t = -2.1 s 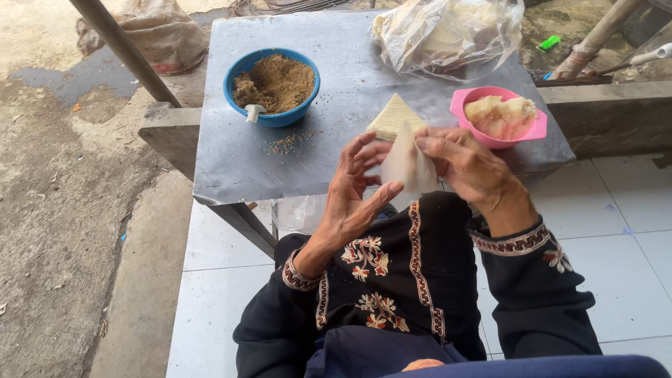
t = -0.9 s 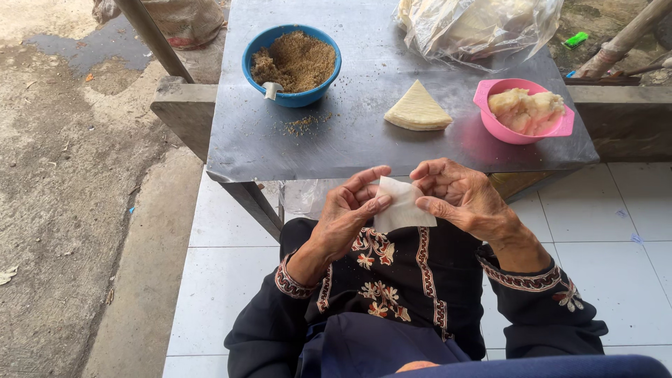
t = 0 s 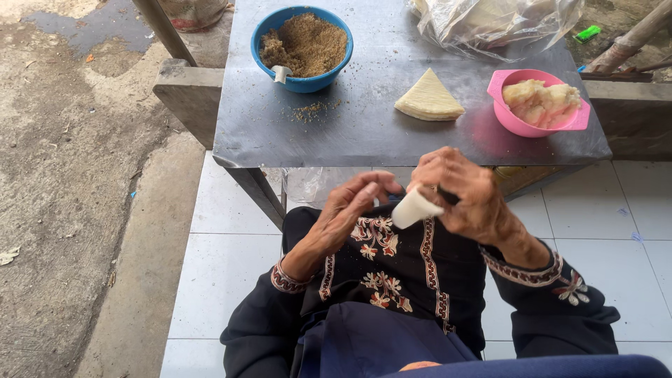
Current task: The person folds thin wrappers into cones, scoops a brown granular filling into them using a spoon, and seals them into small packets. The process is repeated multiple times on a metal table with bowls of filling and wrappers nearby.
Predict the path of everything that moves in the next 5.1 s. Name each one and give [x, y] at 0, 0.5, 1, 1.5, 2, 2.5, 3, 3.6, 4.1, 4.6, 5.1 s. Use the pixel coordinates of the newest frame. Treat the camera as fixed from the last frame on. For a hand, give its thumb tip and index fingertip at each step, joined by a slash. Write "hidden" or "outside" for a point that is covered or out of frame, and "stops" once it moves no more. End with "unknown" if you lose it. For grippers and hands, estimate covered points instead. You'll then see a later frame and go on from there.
thin triangular pastry wrapper: [415, 208] [408, 187] [399, 195] [396, 218] [369, 96] [377, 140] stops
left hand: [379, 187]/[393, 173] [385, 180]/[386, 160] [378, 184]/[383, 167] [383, 199]/[394, 182] [340, 156]/[322, 129] [371, 168]/[361, 133] [373, 148]/[363, 119] [381, 154]/[370, 117] [385, 160]/[371, 118] [379, 162]/[363, 130] [372, 166]/[358, 145]
right hand: [413, 191]/[414, 183] [421, 174]/[413, 174] [431, 183]/[415, 179] [406, 208]/[402, 202] [379, 105]/[387, 102] [416, 122]/[417, 116] [546, 140]/[539, 128] [547, 146]/[553, 136] [557, 144]/[563, 129] [479, 145]/[472, 128] [392, 125]/[376, 109]

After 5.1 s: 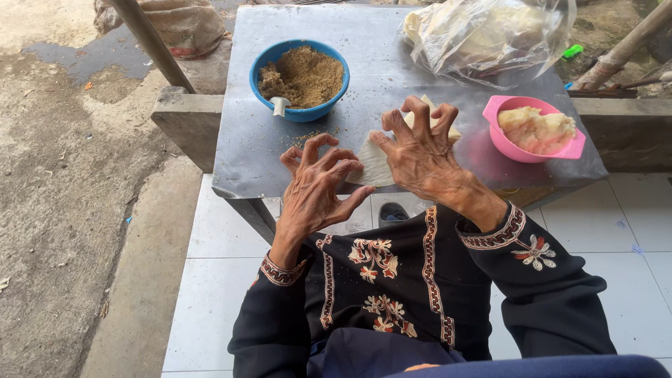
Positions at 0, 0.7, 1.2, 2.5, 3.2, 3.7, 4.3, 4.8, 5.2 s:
white plastic spoon: [279, 104] [279, 104] [279, 104] [279, 104] [305, 90] [322, 81] [395, 112] [412, 149] [405, 159]
left hand: [374, 196]/[359, 174] [373, 196]/[361, 177] [373, 197]/[361, 177] [362, 187]/[358, 179] [362, 193]/[352, 177] [361, 198]/[353, 178] [354, 189]/[340, 174] [352, 185]/[350, 181] [353, 183]/[350, 176]
right hand: [392, 153]/[376, 138] [393, 158]/[368, 147] [394, 165]/[372, 147] [399, 173]/[399, 168] [273, 127]/[268, 113] [339, 58]/[336, 63] [433, 92]/[425, 95] [442, 136]/[438, 135] [431, 155]/[436, 153]

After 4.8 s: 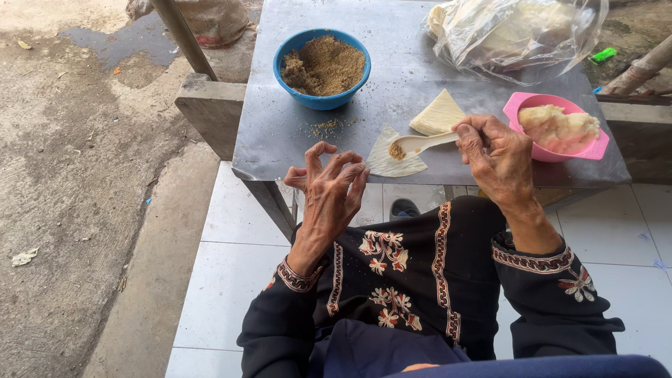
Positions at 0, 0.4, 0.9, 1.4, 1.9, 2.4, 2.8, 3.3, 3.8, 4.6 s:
thin triangular pastry wrapper: [394, 156] [394, 156] [394, 156] [392, 163] [399, 155] [394, 153] [392, 150] [391, 146] [390, 147] [391, 138]
white plastic spoon: [428, 142] [421, 150] [413, 114] [313, 91] stops
left hand: [366, 175]/[364, 171] [367, 173]/[364, 167] [368, 170]/[367, 165] [372, 168]/[368, 157] [382, 168]/[383, 163] [387, 176]/[385, 160] [387, 176]/[385, 160] [385, 166]/[387, 155] [385, 152]/[390, 133] [389, 158]/[389, 144]
right hand: [460, 129]/[456, 129] [447, 147]/[452, 145] [443, 119]/[446, 113] [319, 118]/[294, 90] [422, 173]/[427, 164] [408, 170]/[400, 158] [399, 173]/[397, 153] [392, 182]/[395, 159] [397, 150]/[396, 144] [396, 156]/[395, 146]

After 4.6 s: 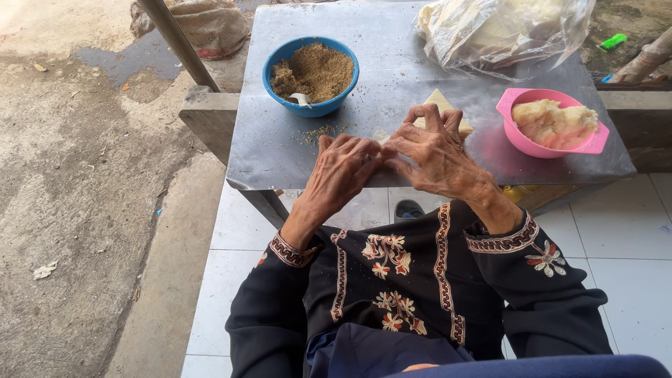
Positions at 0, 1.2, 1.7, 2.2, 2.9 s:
left hand: [380, 162]/[380, 148] [375, 160]/[379, 151] [378, 156]/[378, 142] [371, 154]/[382, 140] [348, 162]/[375, 131]
right hand: [387, 160]/[386, 150] [387, 157]/[387, 152] [388, 147]/[387, 144] [388, 143]/[388, 137] [389, 149]/[385, 127]

